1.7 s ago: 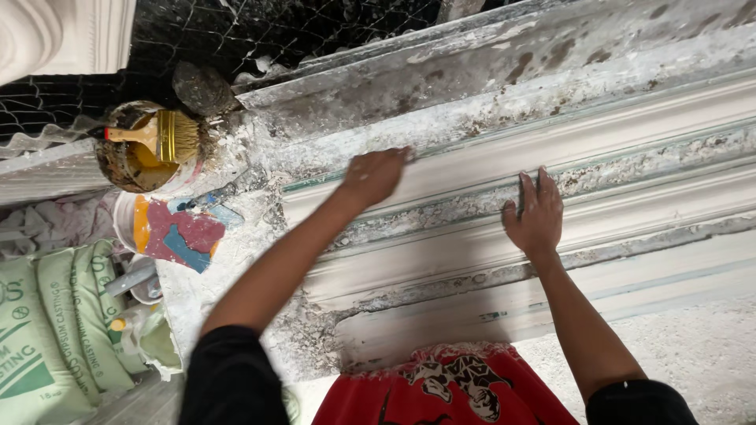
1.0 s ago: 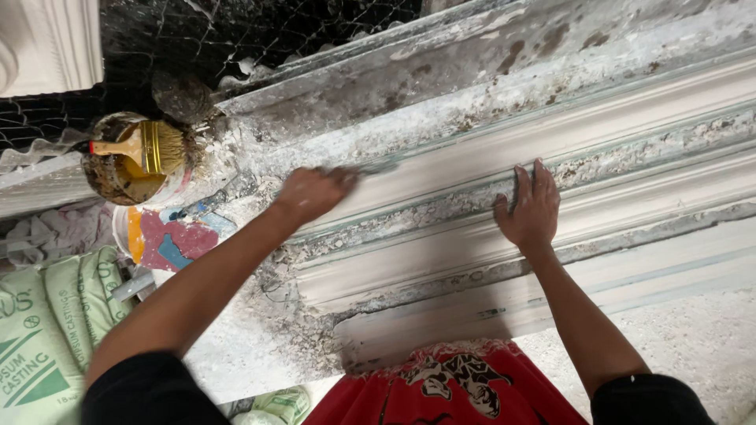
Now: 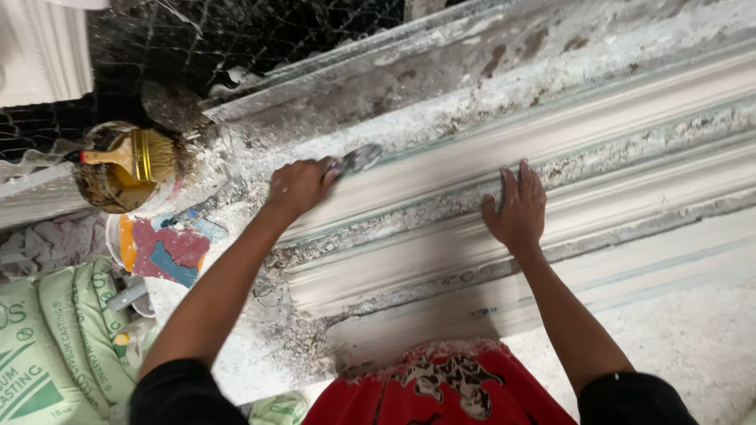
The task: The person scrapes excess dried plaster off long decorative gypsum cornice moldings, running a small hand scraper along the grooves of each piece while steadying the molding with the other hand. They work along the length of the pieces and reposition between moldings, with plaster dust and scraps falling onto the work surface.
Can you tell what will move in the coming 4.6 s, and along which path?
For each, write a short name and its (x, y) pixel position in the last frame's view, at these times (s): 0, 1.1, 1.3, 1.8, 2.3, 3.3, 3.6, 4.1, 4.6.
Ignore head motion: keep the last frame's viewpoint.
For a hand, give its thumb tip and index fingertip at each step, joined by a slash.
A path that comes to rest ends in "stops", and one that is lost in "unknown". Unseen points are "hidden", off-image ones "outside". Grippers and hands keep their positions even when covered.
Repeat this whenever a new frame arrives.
small metal hand scraper: (347, 164) (428, 147) (418, 154) (414, 156) (439, 147) (389, 151) (477, 122) (487, 120) (571, 98)
left hand: (348, 169)/(341, 169) (419, 164)/(414, 146) (412, 170)/(413, 146) (373, 170)/(402, 149) (425, 166)/(434, 143) (382, 160)/(374, 146) (467, 145)/(454, 134) (481, 132)/(488, 116) (572, 108)/(560, 99)
right hand: (492, 197)/(507, 169) (531, 189)/(542, 161) (625, 154)/(634, 131) (616, 153)/(638, 126) (615, 155)/(633, 126) (614, 158)/(627, 134) (615, 157)/(629, 133) (655, 148)/(668, 126) (657, 147)/(670, 122)

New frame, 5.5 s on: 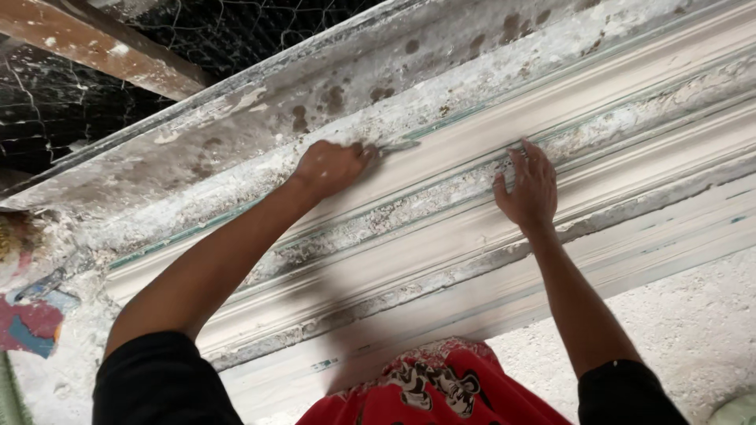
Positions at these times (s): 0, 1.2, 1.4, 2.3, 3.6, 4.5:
small metal hand scraper: (384, 151) (512, 80) (442, 110) (509, 81) (532, 90) (589, 41)
left hand: (370, 154)/(383, 138) (490, 83)/(486, 87) (431, 117)/(422, 112) (496, 99)/(480, 105) (500, 107)/(523, 93) (579, 50)/(566, 45)
right hand: (502, 175)/(512, 150) (486, 186)/(492, 158) (571, 148)/(573, 121) (634, 115)/(648, 87) (633, 119)/(653, 86) (616, 119)/(634, 84)

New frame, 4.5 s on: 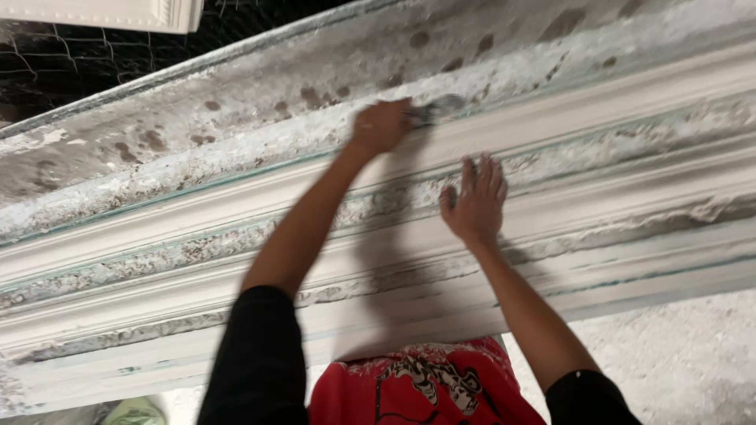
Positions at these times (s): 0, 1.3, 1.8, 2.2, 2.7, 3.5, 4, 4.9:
small metal hand scraper: (425, 113) (331, 159) (446, 125) (537, 105) (427, 122) (512, 97) (435, 117) (523, 104)
left hand: (412, 120)/(408, 113) (308, 176)/(326, 158) (405, 143)/(430, 127) (505, 120)/(521, 111) (418, 128)/(412, 124) (492, 108)/(482, 101) (429, 125)/(421, 121) (499, 119)/(511, 107)
right hand: (448, 188)/(468, 159) (606, 152)/(624, 125) (610, 151)/(626, 126) (604, 156)/(622, 127) (599, 158)/(621, 127) (598, 155)/(621, 124) (595, 156)/(619, 124) (583, 154)/(611, 122)

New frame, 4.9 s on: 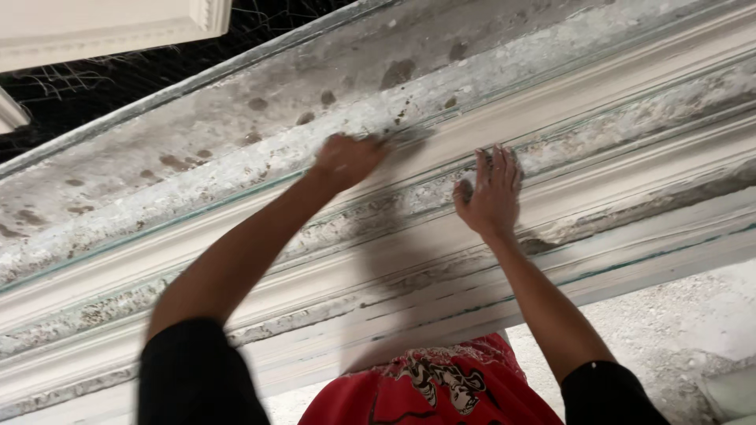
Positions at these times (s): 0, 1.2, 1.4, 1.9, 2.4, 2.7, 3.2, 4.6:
small metal hand scraper: (396, 139) (442, 110) (476, 97) (480, 111) (478, 115) (497, 101) (471, 109) (437, 111)
left hand: (373, 156)/(386, 142) (427, 124)/(422, 111) (458, 109)/(456, 98) (443, 135)/(461, 119) (459, 135)/(474, 115) (465, 120)/(486, 101) (434, 130)/(454, 112) (432, 116)/(430, 111)
right hand: (461, 180)/(483, 148) (595, 135)/(618, 103) (598, 135)/(621, 102) (593, 138)/(618, 105) (592, 141)/(615, 107) (595, 141)/(615, 109) (593, 139)/(612, 106) (594, 141)/(609, 110)

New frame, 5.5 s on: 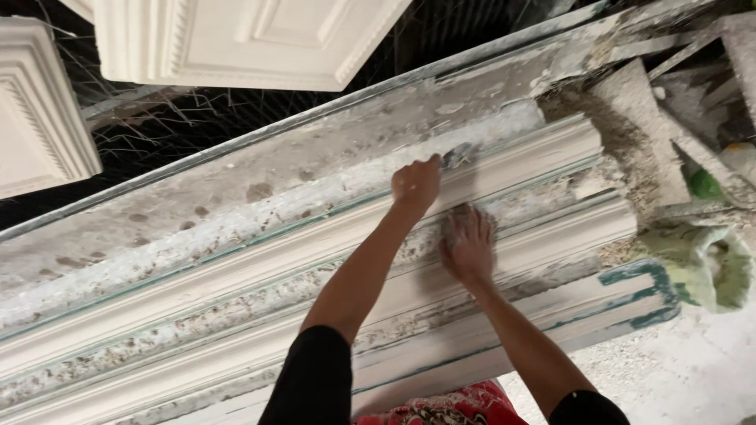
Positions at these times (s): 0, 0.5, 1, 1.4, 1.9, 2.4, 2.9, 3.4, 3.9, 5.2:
small metal hand scraper: (446, 161) (350, 211) (424, 183) (447, 178) (428, 190) (449, 181) (463, 175) (499, 159) (546, 143) (514, 138)
left hand: (431, 171)/(429, 159) (334, 221)/(353, 205) (401, 200)/(415, 184) (420, 194)/(433, 177) (411, 209)/(418, 194) (433, 193)/(443, 178) (442, 190)/(457, 176) (476, 173)/(487, 161) (539, 150)/(537, 149) (507, 146)/(498, 139)
right hand: (442, 237)/(454, 211) (536, 200)/(545, 174) (547, 208)/(546, 183) (550, 208)/(550, 184) (551, 211)/(551, 185) (549, 215)/(550, 187) (547, 216)/(550, 189) (545, 217)/(548, 188) (543, 217)/(548, 189) (522, 214)/(527, 186)

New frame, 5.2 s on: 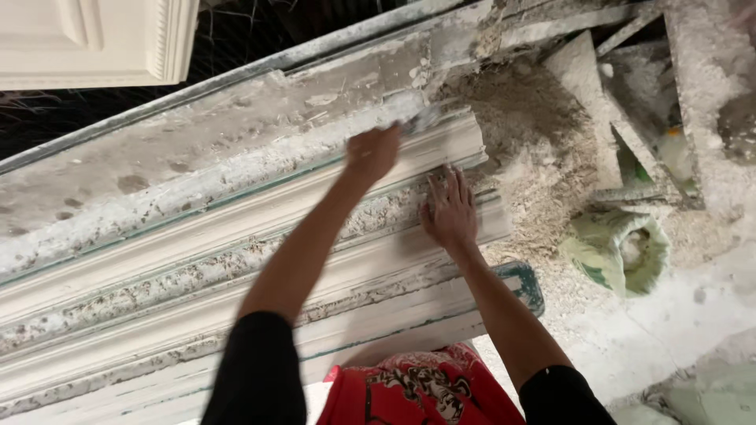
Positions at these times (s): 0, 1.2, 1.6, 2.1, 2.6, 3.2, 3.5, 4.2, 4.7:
small metal hand scraper: (410, 125) (437, 117) (457, 111) (421, 113) (428, 98) (419, 108) (409, 112) (433, 86) (327, 284)
left hand: (401, 135)/(397, 125) (422, 131)/(428, 120) (451, 114)/(446, 119) (388, 124)/(417, 113) (414, 104)/(423, 104) (402, 110)/(409, 104) (379, 129)/(401, 113) (414, 104)/(416, 103) (338, 303)/(316, 285)
right hand: (426, 203)/(434, 174) (424, 201)/(434, 173) (424, 202)/(434, 174) (426, 202)/(434, 176) (425, 203)/(434, 177) (424, 202)/(433, 175) (424, 203)/(433, 175) (423, 201)/(432, 172) (429, 184)/(434, 157)

